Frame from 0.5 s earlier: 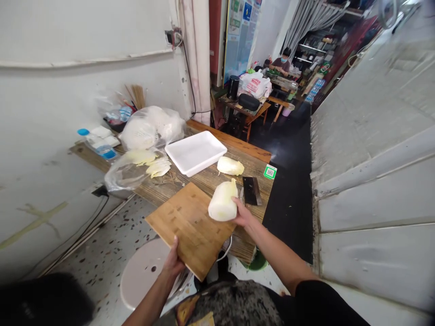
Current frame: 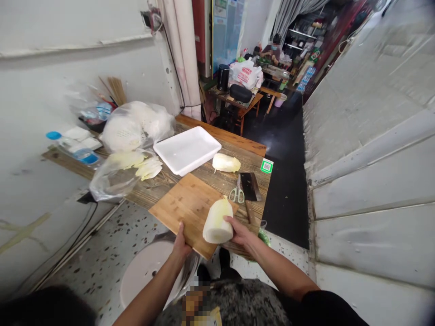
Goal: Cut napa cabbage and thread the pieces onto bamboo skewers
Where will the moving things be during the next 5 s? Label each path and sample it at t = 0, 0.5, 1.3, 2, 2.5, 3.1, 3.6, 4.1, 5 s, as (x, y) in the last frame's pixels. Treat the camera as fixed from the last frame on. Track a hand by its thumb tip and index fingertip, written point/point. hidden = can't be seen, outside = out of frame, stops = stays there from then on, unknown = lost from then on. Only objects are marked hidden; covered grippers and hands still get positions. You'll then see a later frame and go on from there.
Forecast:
large napa cabbage head: (219, 221) (204, 199) (201, 202) (201, 202) (201, 202) (201, 202) (201, 202) (202, 204) (197, 199)
right hand: (222, 217)/(219, 215) (199, 200)/(209, 186) (238, 234)/(236, 221) (237, 235)/(233, 219) unknown

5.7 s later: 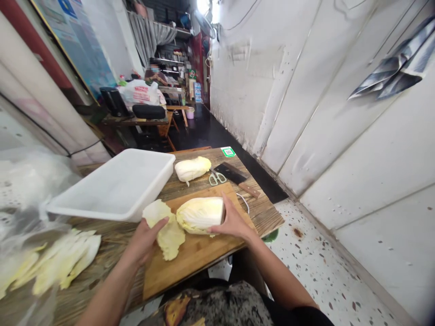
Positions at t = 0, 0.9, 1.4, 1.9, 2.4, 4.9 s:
large napa cabbage head: (201, 215) (200, 196) (195, 199) (199, 206) (196, 212) (155, 249)
ragged yellow cabbage leaf: (165, 228) (176, 234) (182, 241) stops
left hand: (171, 213)/(171, 210) (182, 222)/(163, 201) (204, 205)/(178, 183) (208, 215)/(189, 184) (204, 221)/(189, 192) (121, 237)/(165, 221)
right hand: (208, 235)/(221, 191) (200, 214)/(193, 175) (207, 210)/(206, 187) (197, 197)/(196, 188) (233, 193)/(226, 182) (231, 186)/(225, 191)

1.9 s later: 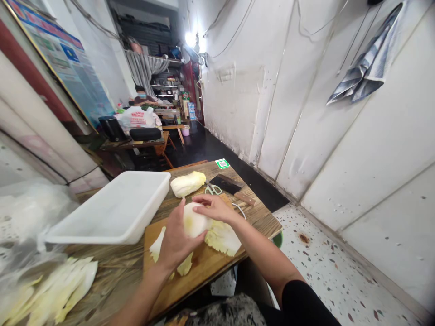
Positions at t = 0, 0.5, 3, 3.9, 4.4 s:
large napa cabbage head: (195, 219) (193, 225) (153, 267) (186, 237) (187, 248)
white-stemmed cabbage leaf: hidden hidden (203, 207) (227, 222) (227, 222)
left hand: (204, 227)/(182, 199) (199, 233)/(184, 206) (117, 257)/(161, 238) (172, 242)/(180, 223) (187, 259)/(179, 233)
right hand: (191, 210)/(190, 201) (227, 203)/(220, 193) (223, 195)/(219, 202) (178, 298)/(211, 210) (183, 272)/(206, 218)

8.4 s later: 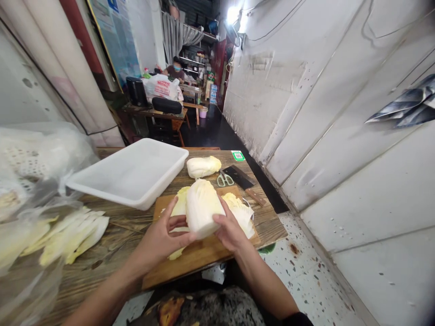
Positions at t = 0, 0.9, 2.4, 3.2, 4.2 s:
large napa cabbage head: (204, 208) (201, 214) (196, 208) (177, 230) (125, 226)
curved pale cabbage leaf: hidden hidden hidden (202, 195) (168, 216)
left hand: (198, 231)/(176, 199) (193, 229)/(194, 202) (186, 221)/(185, 203) (163, 238)/(167, 218) (89, 231)/(116, 211)
right hand: (210, 219)/(212, 195) (212, 223)/(216, 199) (199, 235)/(215, 196) (228, 191)/(223, 191) (168, 235)/(169, 224)

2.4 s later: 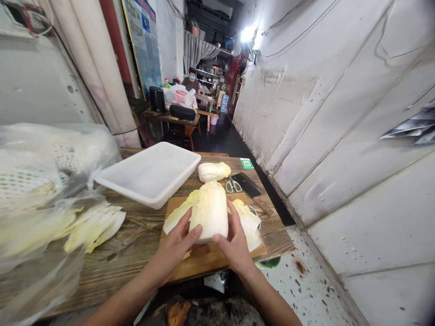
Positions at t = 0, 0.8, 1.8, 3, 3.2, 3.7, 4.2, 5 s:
large napa cabbage head: (209, 211) (189, 230) (145, 221) (208, 217) (207, 219) (209, 220) (232, 234) (195, 226)
curved pale cabbage leaf: hidden (222, 198) (190, 214) (190, 214) (190, 214) (190, 214) (190, 214) hidden
frilly cabbage leaf: hidden hidden hidden hidden (197, 223) (204, 223) (176, 191) (188, 198)
left hand: (200, 221)/(197, 205) (178, 237)/(179, 218) (118, 222)/(137, 207) (194, 242)/(188, 211) (186, 240)/(182, 210) (187, 231)/(191, 208) (164, 204)/(160, 184) (197, 225)/(193, 211)
right hand: (212, 237)/(227, 201) (242, 197)/(236, 196) (184, 234)/(182, 224) (202, 239)/(214, 206) (203, 241)/(212, 206) (202, 244)/(204, 209) (228, 249)/(232, 220) (193, 275)/(212, 209)

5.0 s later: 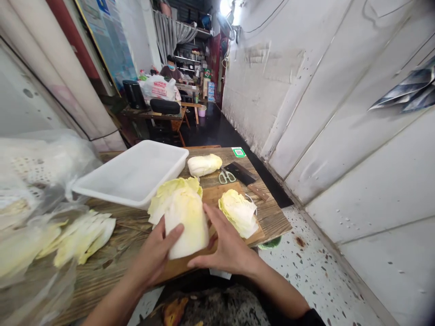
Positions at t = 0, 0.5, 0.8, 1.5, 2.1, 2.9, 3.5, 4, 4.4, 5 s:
large napa cabbage head: (186, 222) (175, 229) (170, 245) (164, 230) (182, 228) (149, 262) (135, 246) (198, 214) (214, 213) (236, 213)
narrow cabbage leaf: hidden (191, 211) (221, 186) (207, 197) (206, 209) (206, 209) (206, 209) hidden hidden hidden
yellow-tipped cabbage leaf: hidden hidden hidden hidden hidden (218, 196) (217, 217) (216, 234) stops
small inner cabbage leaf: hidden hidden hidden hidden hidden hidden hidden hidden (190, 207) (190, 192)
left hand: (185, 221)/(183, 207) (171, 221)/(175, 212) (161, 232)/(185, 229) (154, 225)/(164, 209) (169, 225)/(185, 210) (152, 223)/(181, 250) (123, 211)/(165, 224) (193, 213)/(180, 193) (193, 215)/(179, 191) (187, 198)/(181, 181)
right hand: (187, 270)/(201, 202) (200, 235)/(197, 208) (236, 197)/(229, 186) (205, 210)/(212, 190) (185, 276)/(194, 208) (236, 186)/(230, 184) unknown

